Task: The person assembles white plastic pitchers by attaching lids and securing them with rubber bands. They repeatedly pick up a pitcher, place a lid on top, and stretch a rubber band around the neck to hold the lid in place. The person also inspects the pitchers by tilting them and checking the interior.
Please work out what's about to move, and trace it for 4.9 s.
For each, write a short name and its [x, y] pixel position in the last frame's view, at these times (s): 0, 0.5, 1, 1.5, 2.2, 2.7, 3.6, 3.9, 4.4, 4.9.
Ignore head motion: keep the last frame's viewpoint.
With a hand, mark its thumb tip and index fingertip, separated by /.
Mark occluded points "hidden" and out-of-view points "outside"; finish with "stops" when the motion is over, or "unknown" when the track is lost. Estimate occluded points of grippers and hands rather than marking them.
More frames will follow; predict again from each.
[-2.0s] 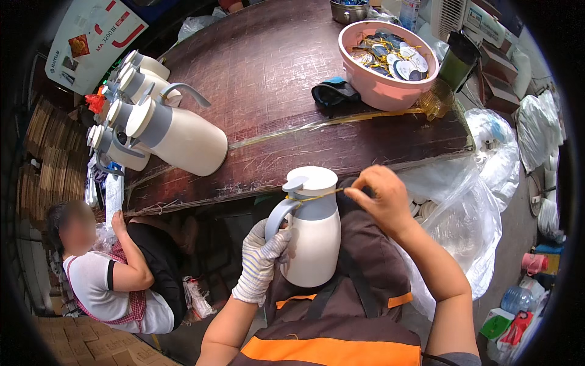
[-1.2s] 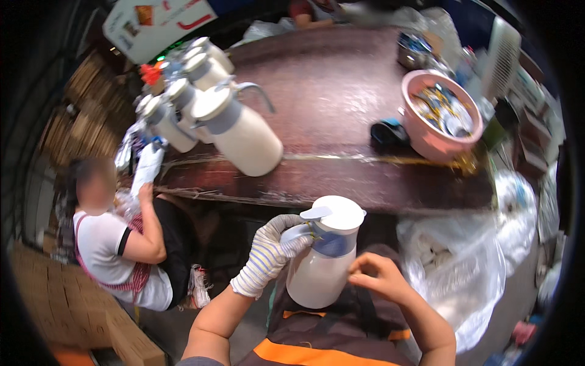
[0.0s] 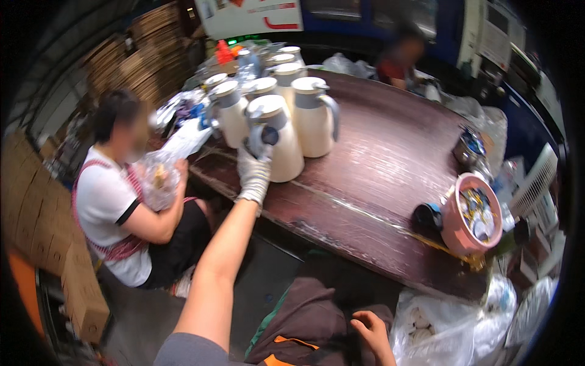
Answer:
white pitcher with grey handle: [277, 140] [278, 140] [278, 140] [278, 140] [264, 132] stops
white pitcher with grey handle: [314, 117] [314, 117] [314, 109] [302, 107] stops
white pitcher with grey handle: hidden hidden hidden hidden [406, 72] [406, 72] [392, 192] [357, 263] [349, 304] [357, 310]
round tag with yellow band: [270, 136] [272, 136] [272, 136] [272, 136] [255, 125] stops
left hand: [270, 145]/[251, 138] [334, 186]/[340, 171] [335, 158]/[330, 140] [332, 184]/[330, 175] [306, 175]/[292, 163] [306, 175]/[293, 165] [306, 175]/[295, 165] [355, 204]/[355, 183] [355, 284]/[365, 277] [367, 292]/[374, 283]
right hand: [353, 322]/[355, 316] [370, 308]/[367, 313] [375, 304]/[371, 314] [373, 302]/[370, 312] [371, 304]/[369, 312] [371, 302]/[368, 306] [404, 180]/[413, 163] [366, 290]/[389, 266] [421, 336]/[427, 331] [419, 332]/[428, 328]

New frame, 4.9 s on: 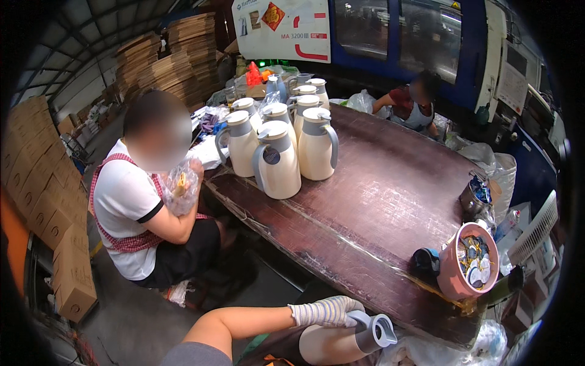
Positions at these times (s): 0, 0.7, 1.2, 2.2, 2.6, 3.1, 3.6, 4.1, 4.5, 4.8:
white pitcher with grey handle: [342, 341] [335, 344] [334, 343] [324, 350] [330, 349] [322, 347] [358, 327] [352, 323] [346, 324] [344, 325]
round tag with yellow band: hidden hidden hidden hidden hidden hidden hidden [485, 264] [360, 327] [339, 312]
white lid with grey lever: hidden [418, 364] [383, 353] [361, 355] [373, 343] [365, 344] [385, 304] [371, 290] stops
left hand: [354, 325]/[363, 318] [345, 332]/[356, 326] [352, 357]/[359, 347] [358, 320]/[360, 315] [352, 330]/[357, 318] [339, 324]/[339, 322] [346, 342]/[349, 341] [354, 324]/[356, 329] [345, 320]/[348, 315] [336, 307]/[335, 305]
right hand: outside [411, 364]/[431, 352] [365, 356]/[391, 333] [349, 358]/[362, 332] [359, 343]/[370, 325] [351, 347]/[358, 323] [438, 274]/[434, 270] [490, 266]/[492, 261] [371, 325]/[368, 323] [388, 320]/[380, 318]

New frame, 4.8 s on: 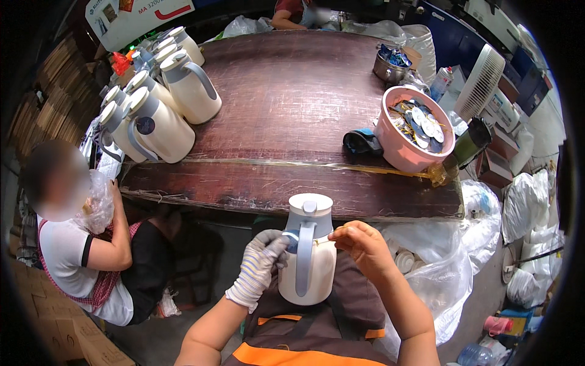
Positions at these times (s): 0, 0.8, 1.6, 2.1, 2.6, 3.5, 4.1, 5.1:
white pitcher with grey handle: [308, 252] [312, 256] [309, 260] [304, 258] [305, 257] [306, 258] [300, 256] [243, 192]
round tag with yellow band: [291, 242] [358, 205] [325, 249] [322, 249] [326, 243] [308, 249] [300, 267] [225, 225]
white lid with grey lever: [311, 203] [320, 205] [320, 211] [310, 207] [310, 204] [308, 206] [304, 206] [224, 156]
left hand: [285, 239]/[284, 237] [298, 247]/[301, 244] [296, 242]/[293, 227] [286, 222]/[285, 217] [288, 228]/[288, 218] [285, 224]/[284, 218] [279, 216]/[276, 209] [209, 222]/[191, 204]
right hand: [350, 228]/[340, 229] [359, 210]/[360, 206] [330, 258]/[326, 252] [329, 253]/[325, 249] [337, 248]/[335, 243] [313, 258]/[308, 254] [306, 278]/[301, 277] [311, 276]/[308, 269]

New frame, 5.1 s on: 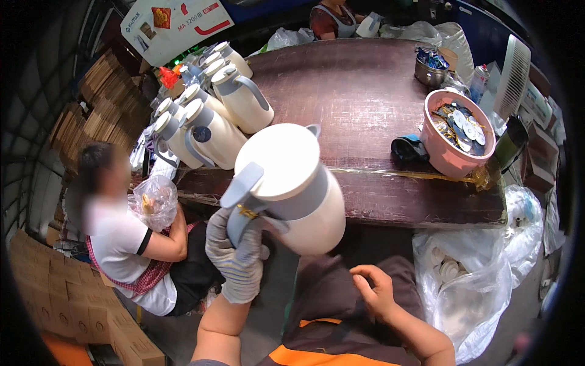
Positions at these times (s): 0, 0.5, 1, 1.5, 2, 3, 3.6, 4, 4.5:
white pitcher with grey handle: [294, 194] [347, 175] [347, 175] [351, 176] [352, 178] [353, 173] [352, 173] [356, 170] [357, 173]
round tag with yellow band: [277, 224] [341, 210] [347, 222] [333, 221] [380, 233] [380, 233] [376, 235] [338, 233] [378, 224]
white lid with grey lever: [277, 162] [342, 149] [343, 152] [352, 154] [356, 151] [357, 145] [355, 144] [359, 143] [362, 144]
left hand: [262, 220]/[246, 205] [332, 216]/[320, 195] [330, 206]/[312, 180] [317, 205]/[313, 181] [313, 201]/[309, 178] [324, 195]/[323, 185] [323, 196]/[325, 187] [318, 187]/[318, 174] [328, 183]/[311, 171]
right hand: [355, 278]/[353, 271] [341, 214]/[345, 198] [353, 217]/[347, 214] [337, 219]/[333, 206] [382, 231]/[380, 224] [386, 233]/[380, 224] [382, 232]/[376, 224] [342, 235]/[342, 229] [383, 226]/[382, 220]

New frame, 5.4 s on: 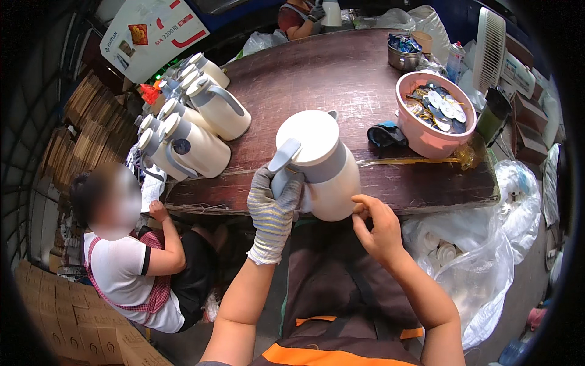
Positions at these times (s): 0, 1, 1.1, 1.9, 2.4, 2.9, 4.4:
white pitcher with grey handle: [321, 167] [216, 134] stops
white pitcher with grey handle: [331, 13] [331, 13] [331, 13] [338, 65] [349, 61] [361, 85] [390, 261]
white lid with grey lever: [307, 137] [189, 110] stops
left hand: [297, 175]/[283, 160] [197, 136]/[189, 136] [204, 154]/[193, 155] [344, 69]/[339, 65] [363, 70]/[353, 64] [302, 89]/[302, 87] [332, 252]/[338, 237]
right hand: [359, 218]/[358, 201] [379, 259]/[375, 254] [378, 261]/[374, 258] [376, 249]/[369, 250] [371, 250]/[364, 251] [453, 262]/[452, 259] [449, 279]/[451, 279]

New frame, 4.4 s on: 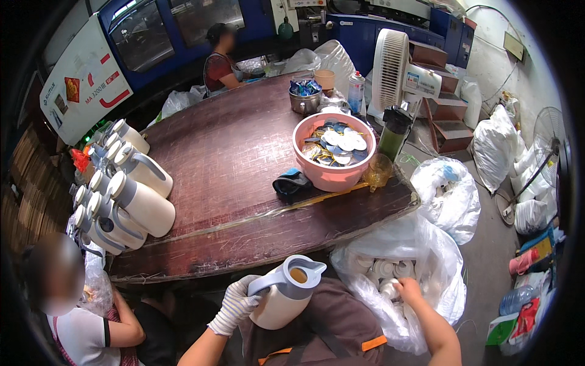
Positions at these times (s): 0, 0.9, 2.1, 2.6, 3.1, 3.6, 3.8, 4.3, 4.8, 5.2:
white pitcher with grey handle: [283, 295] [283, 305] [283, 298] [274, 312] [280, 297] [276, 289] stops
round tag with yellow band: hidden hidden hidden hidden hidden [351, 128] [318, 208] [284, 291] [245, 287] [257, 285]
white lid with grey lever: [391, 288] [308, 295] [309, 269] [281, 301] [270, 261] [262, 252] [264, 252] [269, 251] stops
left hand: [264, 297]/[265, 282] [276, 304]/[275, 291] [292, 307]/[285, 288] [264, 292]/[263, 284] [277, 308]/[287, 308] [263, 285]/[280, 290] [240, 276]/[269, 284] [267, 289]/[270, 282] [240, 282]/[243, 281] [245, 296]/[241, 286]
right hand: [395, 285]/[398, 283] [299, 314]/[292, 294] [299, 278]/[302, 256] [281, 332]/[265, 305] [305, 190]/[304, 183] [352, 134]/[352, 133] [326, 205]/[324, 207] [281, 282]/[283, 285] [292, 273]/[276, 271] [257, 296]/[248, 278]

